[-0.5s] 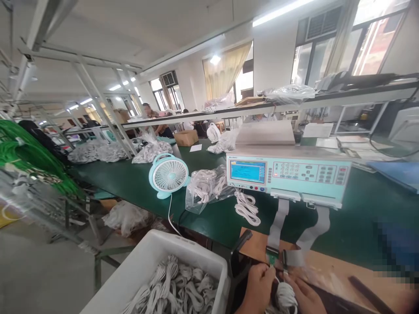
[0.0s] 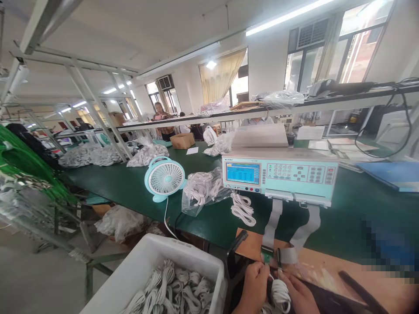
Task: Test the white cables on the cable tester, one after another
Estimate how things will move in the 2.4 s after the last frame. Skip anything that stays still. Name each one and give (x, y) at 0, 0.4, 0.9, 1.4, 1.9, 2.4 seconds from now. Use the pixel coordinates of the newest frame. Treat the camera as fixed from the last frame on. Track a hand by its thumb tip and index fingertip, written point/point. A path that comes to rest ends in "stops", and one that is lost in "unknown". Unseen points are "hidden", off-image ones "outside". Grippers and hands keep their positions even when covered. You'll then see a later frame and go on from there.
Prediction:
coiled white cable: (280, 294) outside hidden hidden hidden hidden
coiled white cable: (269, 308) outside outside (282, 308) (279, 306) (284, 300)
left hand: (270, 262)/(269, 281) (271, 274)/(275, 290) (279, 276)/(282, 288) (281, 300)/(279, 300) (275, 285)/(275, 283) (272, 276)/(274, 288)
right hand: (279, 271)/(277, 277) outside outside (286, 300)/(285, 303) (282, 282)/(281, 291) (280, 274)/(281, 283)

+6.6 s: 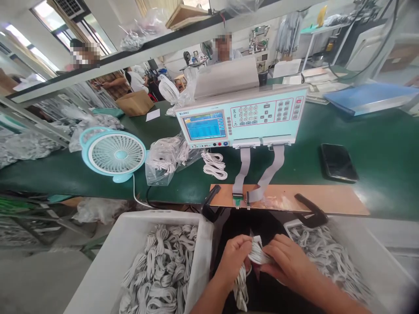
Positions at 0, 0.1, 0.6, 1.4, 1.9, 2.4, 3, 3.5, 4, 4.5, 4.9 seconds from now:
coiled white cable: (258, 252) (257, 255) (254, 262) (249, 229) (250, 229) (248, 226) (248, 226) (249, 234) hidden hidden hidden
coiled white cable: (241, 286) (240, 286) (245, 282) (234, 258) (229, 244) (237, 239) (236, 239) (245, 251) (257, 267) (264, 244) (263, 251)
left hand: (251, 239)/(254, 244) (256, 244)/(255, 252) (250, 239)/(248, 249) (241, 227)/(242, 217) (238, 213)/(241, 223) (237, 209)/(242, 218) (239, 206)/(239, 218) unknown
right hand: (261, 263)/(265, 258) (260, 268)/(263, 261) (257, 252)/(252, 254) (248, 214)/(247, 220) (245, 212)/(246, 217) (246, 212)/(244, 213) (245, 213)/(244, 214) (243, 216)/(247, 220) (297, 258)/(294, 246) (268, 252)/(263, 257) (265, 251)/(265, 250)

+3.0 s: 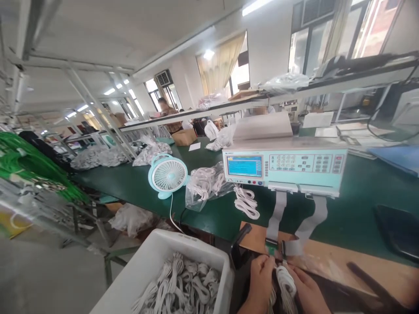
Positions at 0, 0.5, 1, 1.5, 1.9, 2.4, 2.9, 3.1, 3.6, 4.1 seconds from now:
coiled white cable: (286, 286) (289, 297) hidden hidden hidden hidden hidden hidden hidden hidden
coiled white cable: (272, 298) outside outside outside outside outside (287, 290) (289, 294) (287, 291) (288, 290)
right hand: (282, 267)/(280, 268) (281, 268)/(284, 277) outside outside outside (294, 301)/(296, 310) (286, 268)/(289, 279) (285, 265)/(288, 278) (284, 265)/(287, 276) (283, 268)/(283, 269)

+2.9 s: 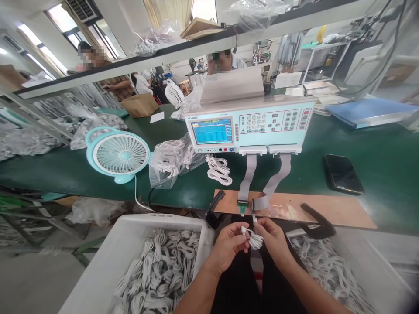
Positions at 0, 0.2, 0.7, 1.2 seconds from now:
left hand: (247, 236)/(248, 227) (243, 223)/(246, 230) (244, 221)/(249, 228) (243, 218)/(245, 231)

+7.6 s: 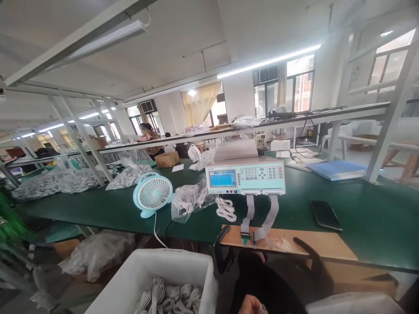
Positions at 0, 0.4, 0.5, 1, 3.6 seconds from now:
coiled white cable: hidden outside outside (255, 264) (257, 272)
coiled white cable: hidden outside outside (246, 290) hidden

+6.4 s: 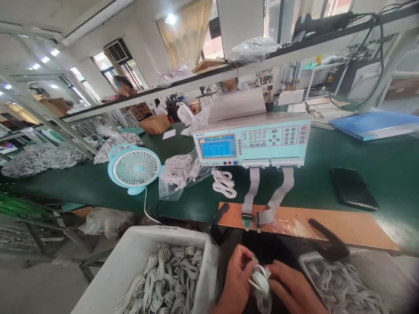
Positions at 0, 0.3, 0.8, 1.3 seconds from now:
coiled white cable: (261, 284) (260, 253) stops
left hand: (256, 257)/(251, 260) (252, 244)/(249, 248) (252, 241)/(251, 245) (250, 236)/(256, 247)

